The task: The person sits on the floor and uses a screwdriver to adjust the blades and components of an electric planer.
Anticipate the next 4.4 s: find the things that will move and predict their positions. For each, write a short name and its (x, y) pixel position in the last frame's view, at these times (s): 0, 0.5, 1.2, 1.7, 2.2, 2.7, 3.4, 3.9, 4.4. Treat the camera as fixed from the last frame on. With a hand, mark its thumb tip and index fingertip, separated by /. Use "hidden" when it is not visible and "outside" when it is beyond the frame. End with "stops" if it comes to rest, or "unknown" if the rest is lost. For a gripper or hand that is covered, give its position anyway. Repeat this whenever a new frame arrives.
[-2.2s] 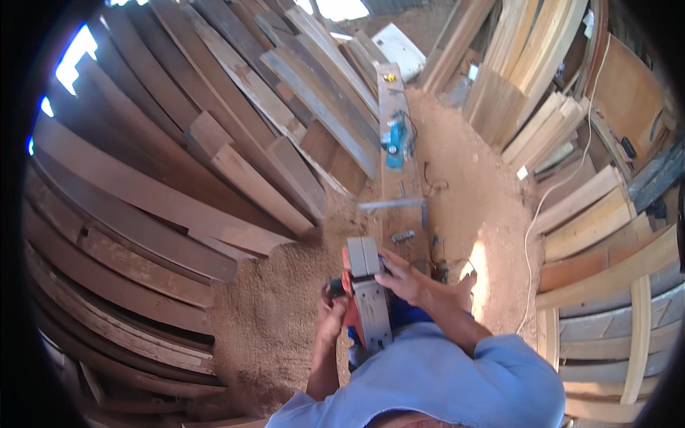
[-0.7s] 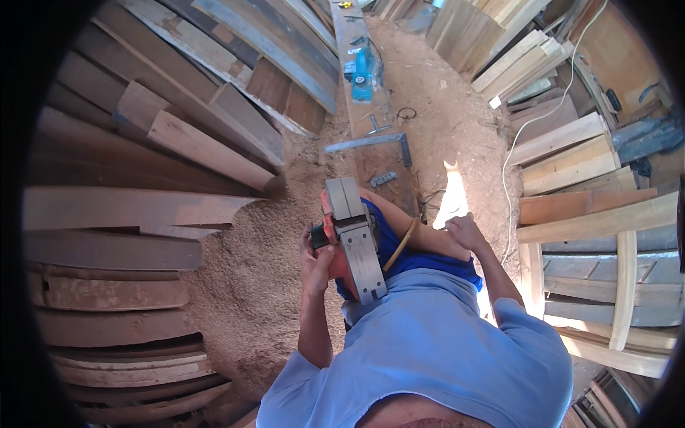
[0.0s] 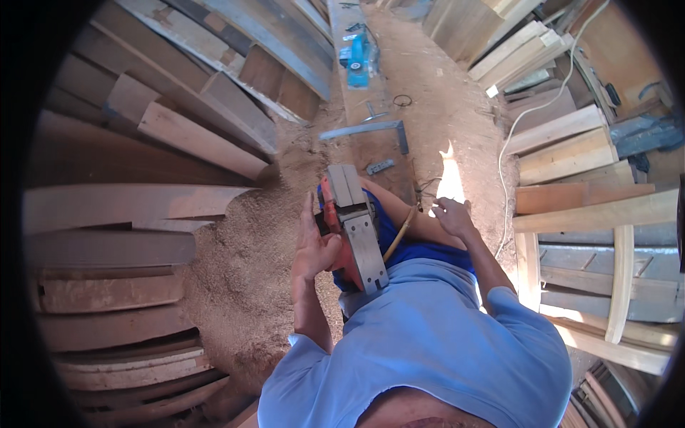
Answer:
red electric planer: (353, 228) (355, 231) (353, 229) (353, 227) (356, 226) (356, 237) (373, 239) stops
left hand: (335, 236)/(310, 199) (345, 232)/(325, 183) (341, 228)/(328, 184) (337, 223)/(323, 185) (337, 222)/(322, 184) (315, 219)/(295, 207) (381, 380)/(381, 377) (414, 347)/(403, 355) (415, 347)/(401, 353)
right hand: (434, 208)/(437, 203) (473, 327)/(478, 331) (471, 305)/(475, 309) (474, 301)/(480, 303) (339, 162)/(337, 147) (325, 188)/(327, 186) (326, 193)/(322, 195) stops

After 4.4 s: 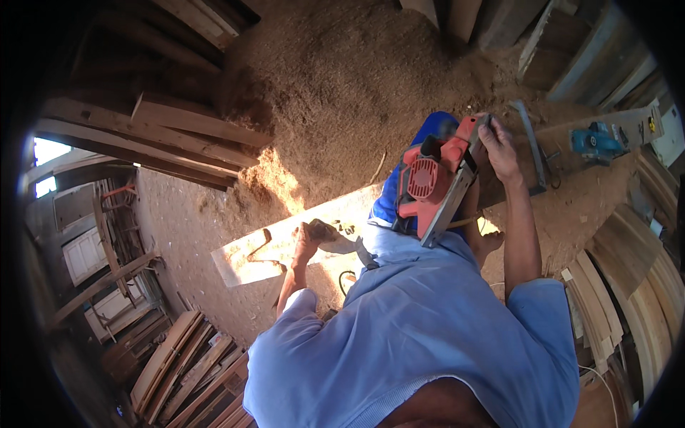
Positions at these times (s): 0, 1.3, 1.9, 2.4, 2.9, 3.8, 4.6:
metal blade clamp plates: (317, 230) (328, 128) (468, 110) (485, 107) (521, 164) stops
left hand: (320, 240)/(311, 228) (327, 124)/(331, 124) (480, 117)/(481, 98) (477, 105)/(474, 94) (477, 113)/(474, 103) (354, 83)/(372, 78) (331, 231)/(323, 228)
right hand: (480, 126)/(475, 119) (462, 121)/(464, 111) (478, 123)/(483, 106) (484, 124)/(491, 113) (522, 168)/(525, 167) (460, 115)/(456, 113) (454, 112)/(455, 110)

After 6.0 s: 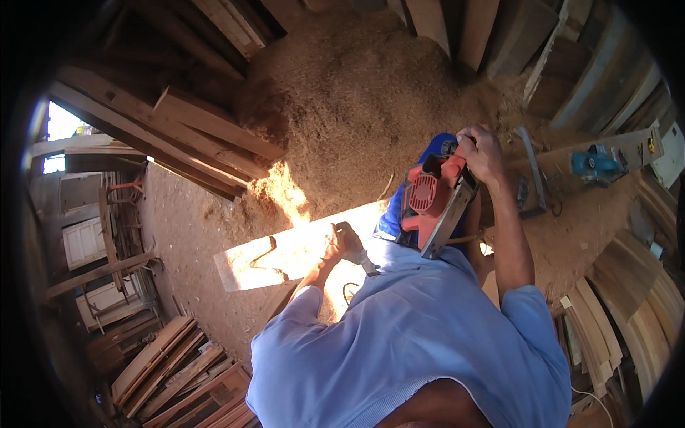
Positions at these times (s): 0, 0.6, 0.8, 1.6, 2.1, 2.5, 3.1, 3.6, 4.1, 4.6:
left hand: (341, 241)/(337, 241) (337, 238)/(337, 240) (327, 229)/(332, 232) (336, 234)/(339, 238) (317, 224)/(324, 228) (330, 213)/(336, 228) (354, 237)/(346, 242) (356, 241)/(348, 244) (349, 244)/(343, 242) (343, 246)/(342, 239)

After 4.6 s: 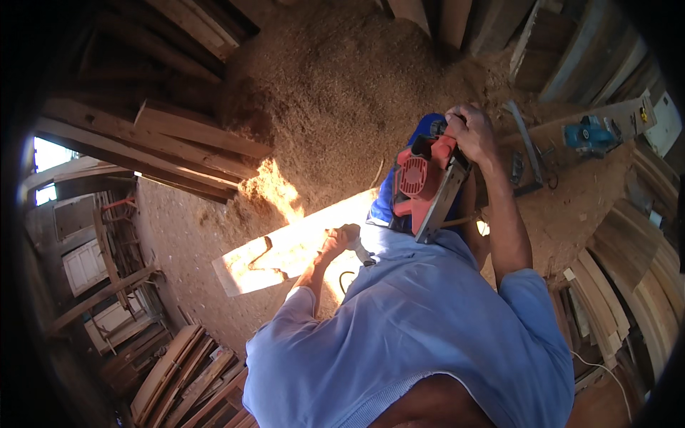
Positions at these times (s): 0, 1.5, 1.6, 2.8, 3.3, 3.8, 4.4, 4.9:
red electric planer: (428, 184) (448, 165) (447, 163) (449, 171) (451, 171) stops
handful of small bolts: hidden hidden hidden (521, 154) (523, 154) (520, 172) hidden hidden
left hand: (340, 237)/(339, 230) (510, 96)/(498, 104) (513, 100)/(502, 107) (524, 158)/(526, 154) (518, 153)/(537, 149) (514, 143)/(534, 136) (510, 142)/(519, 137) (510, 143)/(518, 138)
right hand: (450, 116)/(451, 113) (498, 105)/(490, 103) (503, 107)/(494, 105) (523, 147)/(520, 142) (535, 153)/(531, 135) (532, 165)/(523, 163) (524, 186)/(527, 185) (525, 179)/(526, 176)

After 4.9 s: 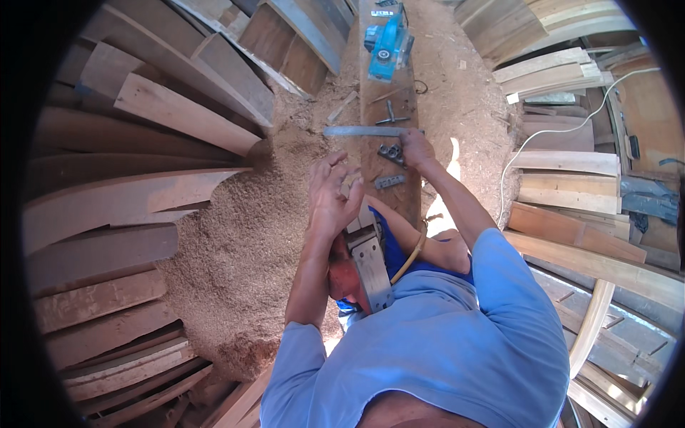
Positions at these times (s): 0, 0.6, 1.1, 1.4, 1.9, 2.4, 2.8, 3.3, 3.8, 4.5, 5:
red electric planer: (362, 258) (361, 258) (361, 258) (359, 258) (360, 251) (360, 248) (358, 247) (350, 229) (342, 235) (334, 235) (340, 234)
left hand: (358, 182)/(354, 170) (356, 181)/(355, 169) (358, 180)/(353, 168) (362, 174)/(354, 157) (355, 175)/(348, 161) (324, 170)/(312, 157) (336, 246)/(314, 223) (323, 246)/(298, 212) (326, 219)/(314, 203) (315, 223)/(308, 205) (316, 221)/(309, 203)
right hand: (404, 144)/(402, 140) (409, 147)/(407, 136) (425, 136)/(426, 127) (454, 175)/(460, 169) (454, 231)/(461, 226) (452, 227)/(453, 225) (388, 229)/(380, 221) (391, 215)/(374, 207) (381, 227)/(361, 200) (387, 219)/(374, 198) (430, 205)/(433, 199)

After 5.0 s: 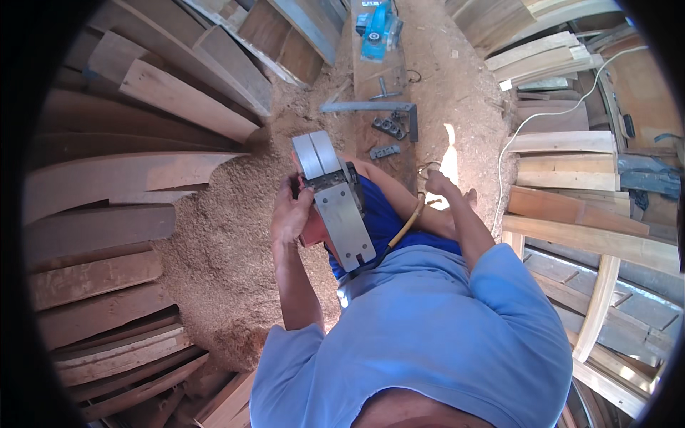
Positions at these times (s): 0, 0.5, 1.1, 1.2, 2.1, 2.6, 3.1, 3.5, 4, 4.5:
flat steel planer blade: (385, 151) (385, 151) (375, 152) (375, 153) (386, 152) (395, 152) (343, 183) (331, 180) (320, 183) (319, 185)
left hand: (309, 189)/(302, 175) (311, 189)/(303, 177) (313, 187)/(302, 175) (312, 187)/(302, 175) (312, 186)/(303, 175) (299, 191)/(297, 176) (301, 192)/(295, 178) (285, 184)/(294, 176) (286, 179)/(297, 176) (307, 183)/(297, 178)
right hand: (424, 183)/(426, 177) (393, 154)/(403, 151) (367, 159)/(390, 142) (368, 159)/(388, 144) (391, 152)/(396, 151) (411, 150)/(404, 153) (364, 172)/(359, 180) (352, 171)/(347, 181) (342, 171)/(341, 182) (339, 178)/(348, 179)

